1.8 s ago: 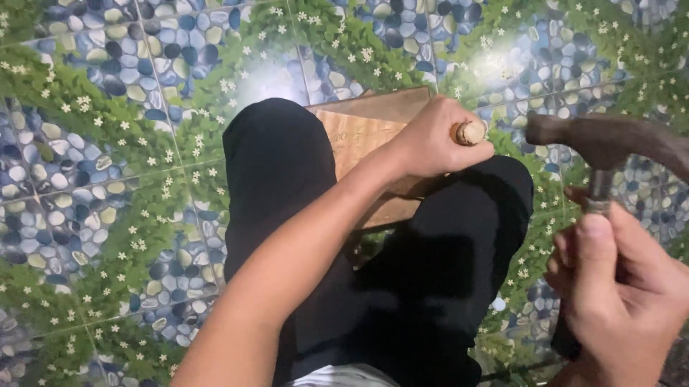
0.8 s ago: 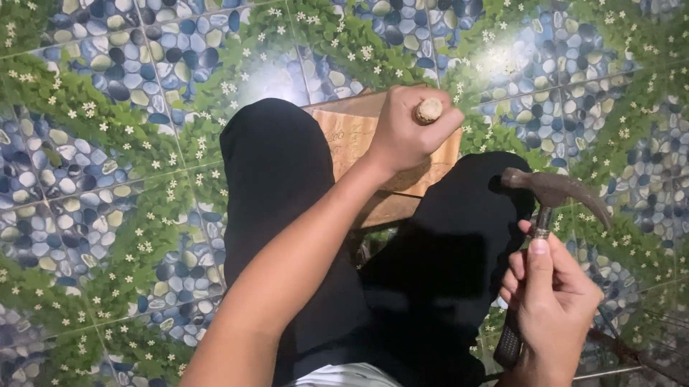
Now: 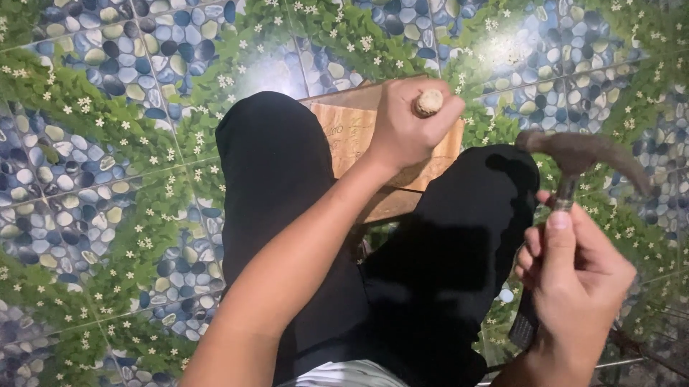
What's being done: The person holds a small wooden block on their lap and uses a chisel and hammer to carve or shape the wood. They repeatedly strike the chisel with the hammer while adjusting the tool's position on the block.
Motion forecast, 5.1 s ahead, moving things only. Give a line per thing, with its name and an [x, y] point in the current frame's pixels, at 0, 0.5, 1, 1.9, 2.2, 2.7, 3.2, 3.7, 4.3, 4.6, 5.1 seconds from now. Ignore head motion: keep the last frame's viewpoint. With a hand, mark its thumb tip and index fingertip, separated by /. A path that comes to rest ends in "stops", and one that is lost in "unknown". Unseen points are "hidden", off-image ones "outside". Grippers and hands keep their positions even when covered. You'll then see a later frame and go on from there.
claw hammer with black grip: [563, 198] [610, 142] [594, 130] [523, 131] [533, 140] [618, 149] [517, 154] [610, 180] [588, 189] [585, 186] [519, 143]
wooden-handled chisel: [428, 103] [426, 103] [428, 100] [430, 103] [434, 106] [440, 114] [440, 116] [444, 112] [426, 109] stops
left hand: [454, 100]/[428, 128] [451, 98]/[424, 126] [455, 98]/[429, 126] [455, 106]/[426, 128] [450, 113]/[422, 128] [464, 114]/[429, 136] [467, 123]/[444, 138] [469, 108]/[431, 134] [451, 106]/[426, 135] [455, 111]/[424, 135] [450, 119]/[428, 136]
right hand: [556, 213]/[535, 195] [602, 166]/[571, 139] [586, 158]/[558, 127] [538, 156]/[538, 203] [536, 168]/[545, 219] [599, 179]/[569, 152] [525, 177]/[518, 203] [587, 207]/[561, 175] [581, 204]/[562, 181] [577, 204]/[562, 179] [534, 170]/[512, 170]

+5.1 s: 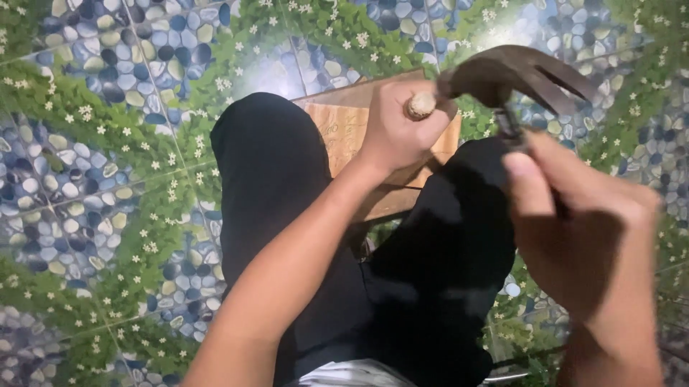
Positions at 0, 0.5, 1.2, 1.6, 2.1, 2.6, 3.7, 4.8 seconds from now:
claw hammer with black grip: [512, 134] [530, 145] [595, 197] [564, 211] [592, 191] [557, 155] [546, 170] [572, 184]
wooden-handled chisel: [420, 105] [434, 106] [409, 101] [419, 111] [419, 114] [423, 113] [426, 120] [419, 116]
left hand: [443, 113]/[421, 131] [456, 108]/[421, 127] [437, 99]/[410, 126] [442, 109]/[417, 135] [443, 112]/[416, 137] [457, 107]/[421, 136] [452, 114]/[420, 143] [444, 115]/[418, 138]
right hand: [528, 161]/[506, 162] [540, 166]/[518, 185] [583, 217]/[567, 182] [557, 231]/[546, 203] [581, 225]/[558, 207] [554, 181]/[544, 168] [541, 192]/[519, 231] [568, 211]/[547, 225]

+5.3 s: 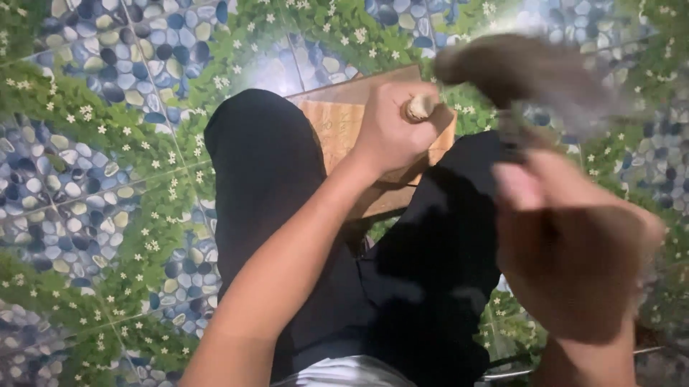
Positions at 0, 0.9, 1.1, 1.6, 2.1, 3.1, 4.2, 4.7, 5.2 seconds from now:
claw hammer with black grip: [512, 142] [573, 152] [550, 166] [532, 177] [535, 164] [487, 149] [548, 168] [523, 186] [537, 164]
wooden-handled chisel: [418, 109] [421, 116] [398, 106] [401, 104] [407, 109] [403, 114] stops
left hand: [444, 111]/[409, 128] [446, 111]/[413, 136] [424, 100]/[402, 128] [428, 98]/[407, 126] [432, 104]/[408, 131] [428, 110]/[403, 130] [423, 103]/[396, 133] [421, 104]/[398, 133] [422, 104]/[403, 132]
right hand: [520, 168]/[534, 222] [566, 175]/[537, 156] [544, 184]/[528, 217] [528, 201]/[517, 174] [532, 181]/[514, 217] [494, 169]/[506, 224] [539, 195]/[522, 213] [520, 206]/[506, 183] [530, 185]/[513, 216]

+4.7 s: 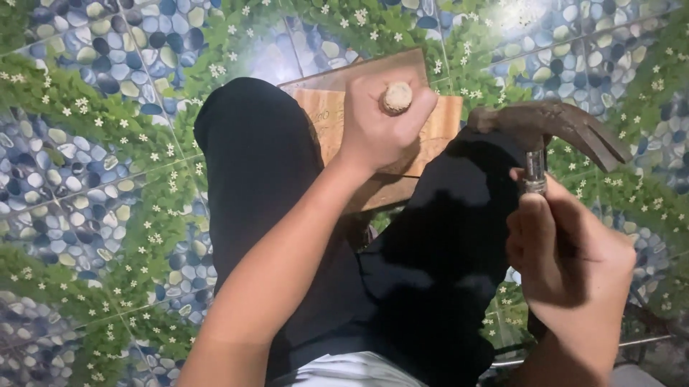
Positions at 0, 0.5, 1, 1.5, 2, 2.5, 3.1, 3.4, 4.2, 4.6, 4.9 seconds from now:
claw hammer with black grip: [534, 181] [552, 159] [528, 147] [510, 149] [487, 141] [530, 235] [487, 268] [479, 293] [501, 330] [490, 333] [508, 321]
wooden-handled chisel: [396, 98] [400, 102] [408, 97] [403, 95] [405, 100] [387, 86] [380, 66] [372, 70] [387, 61] [377, 60] [398, 72]
left hand: [423, 92]/[398, 124] [424, 92]/[403, 123] [441, 85]/[401, 119] [427, 90]/[392, 121] [439, 91]/[406, 119] [420, 76]/[396, 110] [411, 60]/[382, 90] [402, 63]/[373, 93] [415, 52]/[390, 85] [409, 56]/[382, 86] [424, 64]/[401, 96]
right hand: [531, 202]/[515, 177] [543, 183]/[523, 215] [521, 171]/[500, 153] [513, 166]/[518, 209] [493, 162]/[498, 196] [529, 253]/[508, 230] [469, 290]/[489, 261] [476, 329]/[478, 299] [486, 368]/[476, 355] [482, 369]/[482, 357] [509, 353]/[489, 347]

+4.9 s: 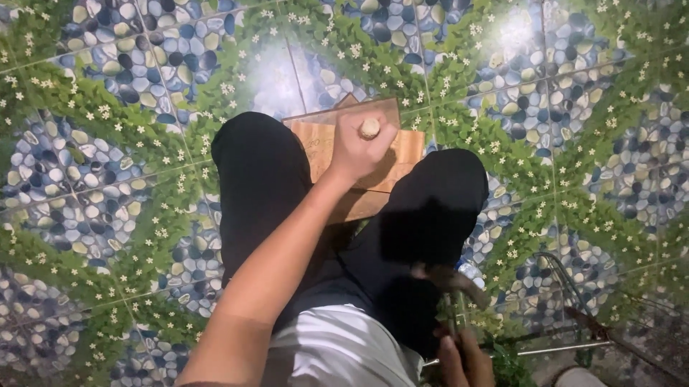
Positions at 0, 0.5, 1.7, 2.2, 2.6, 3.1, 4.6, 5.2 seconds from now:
claw hammer with black grip: [450, 314] [466, 225] [432, 203] [508, 224] [497, 227] [496, 215] [432, 195] [433, 213]
wooden-handled chisel: [369, 129] [369, 129] [377, 143] [375, 133] [368, 131] [358, 129] [376, 137] [376, 136]
left hand: [388, 124]/[370, 146] [385, 125]/[368, 143] [399, 140]/[380, 160] [392, 127]/[375, 148] [388, 123]/[368, 145] [377, 123]/[360, 144] [393, 144]/[387, 151] [402, 139]/[385, 154]
right hand: [448, 337]/[435, 334] [451, 260]/[451, 238] [431, 236]/[437, 211] [490, 254]/[474, 238] [482, 256]/[465, 242] [480, 246]/[466, 227] [429, 230]/[434, 212] [428, 237]/[435, 224]

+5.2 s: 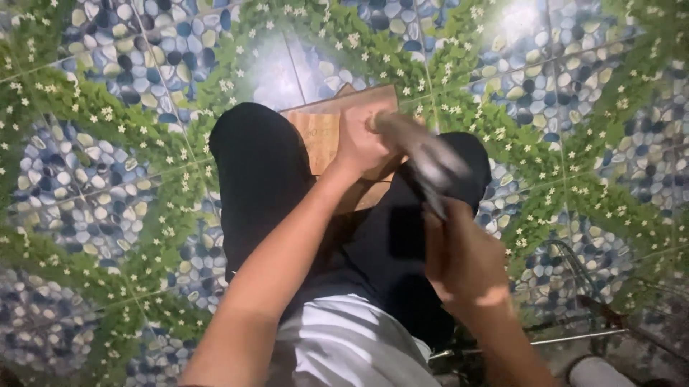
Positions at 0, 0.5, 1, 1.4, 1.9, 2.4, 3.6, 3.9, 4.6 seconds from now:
claw hammer with black grip: [434, 199] [469, 196] [471, 197] [477, 186] [476, 184] [467, 182] [423, 161] [423, 163] [482, 183]
wooden-handled chisel: [374, 123] [366, 113] [371, 112] [369, 115] [373, 118] [363, 113] [371, 117] [374, 118] [373, 107]
left hand: [401, 124]/[383, 140] [385, 105]/[369, 129] [391, 106]/[376, 129] [389, 108]/[372, 130] [390, 110]/[374, 132] [385, 105]/[366, 130] [392, 117]/[414, 120] [388, 125]/[409, 115] [395, 101]/[376, 125]
right hand: [430, 223]/[437, 210] [463, 233]/[450, 226] [465, 233]/[453, 225] [469, 226]/[459, 214] [466, 224]/[456, 214] [461, 224]/[451, 212] [429, 202]/[429, 189] [429, 209]/[434, 191] [474, 220]/[460, 210]

